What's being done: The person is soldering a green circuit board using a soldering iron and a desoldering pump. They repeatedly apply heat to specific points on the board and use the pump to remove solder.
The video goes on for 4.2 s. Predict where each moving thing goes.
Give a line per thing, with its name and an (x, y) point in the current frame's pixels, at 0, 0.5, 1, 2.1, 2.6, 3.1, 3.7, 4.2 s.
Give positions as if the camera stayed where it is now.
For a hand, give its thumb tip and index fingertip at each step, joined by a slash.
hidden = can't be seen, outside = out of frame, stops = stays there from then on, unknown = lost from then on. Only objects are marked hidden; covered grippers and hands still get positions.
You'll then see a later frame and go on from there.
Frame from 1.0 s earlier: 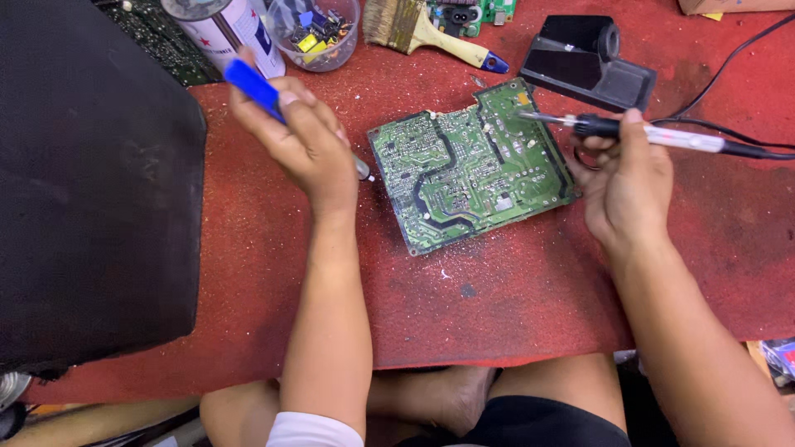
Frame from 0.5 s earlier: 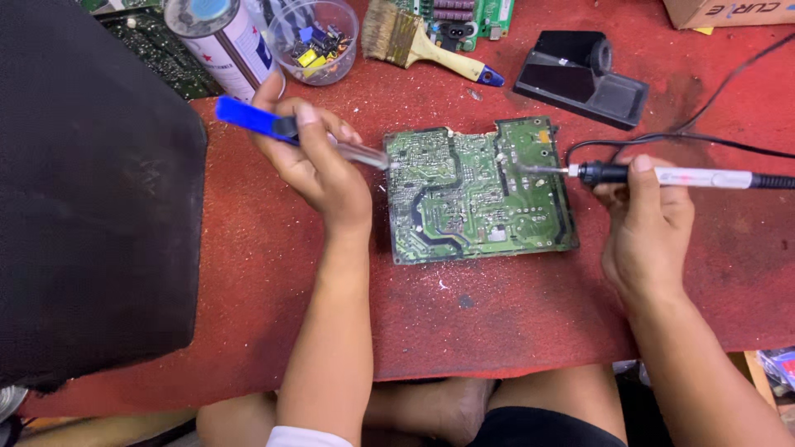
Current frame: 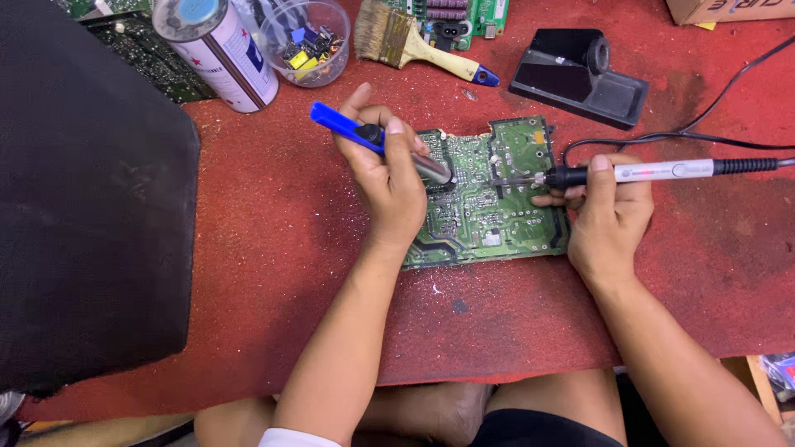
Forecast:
soldering iron: (621, 174) (614, 174) (607, 176) (585, 144) (593, 155) (600, 151) stops
left hand: (391, 124)/(365, 93) (399, 123)/(373, 91) (401, 125)/(378, 93) (386, 112)/(336, 85) (395, 119)/(346, 86) (397, 120)/(350, 88) stops
right hand: (601, 161)/(598, 162) (593, 162)/(595, 164) (577, 163)/(581, 171) (541, 142)/(547, 151) (555, 146)/(559, 159) (564, 141)/(570, 152) (563, 142)/(569, 153) (571, 139)/(576, 150)

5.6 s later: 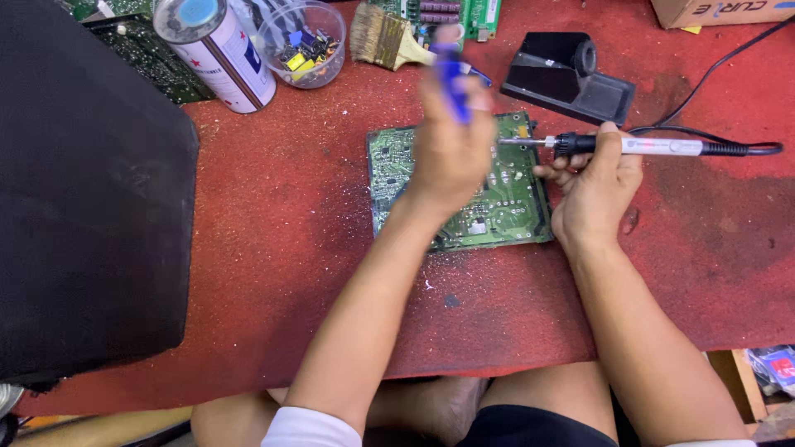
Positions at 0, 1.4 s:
blue and silver desoldering pump: (457, 99) (365, 139)
soldering iron: (624, 145) (600, 142)
left hand: (477, 95)/(447, 40) (346, 115)/(324, 89)
right hand: (609, 128)/(598, 142) (576, 129)/(576, 136)

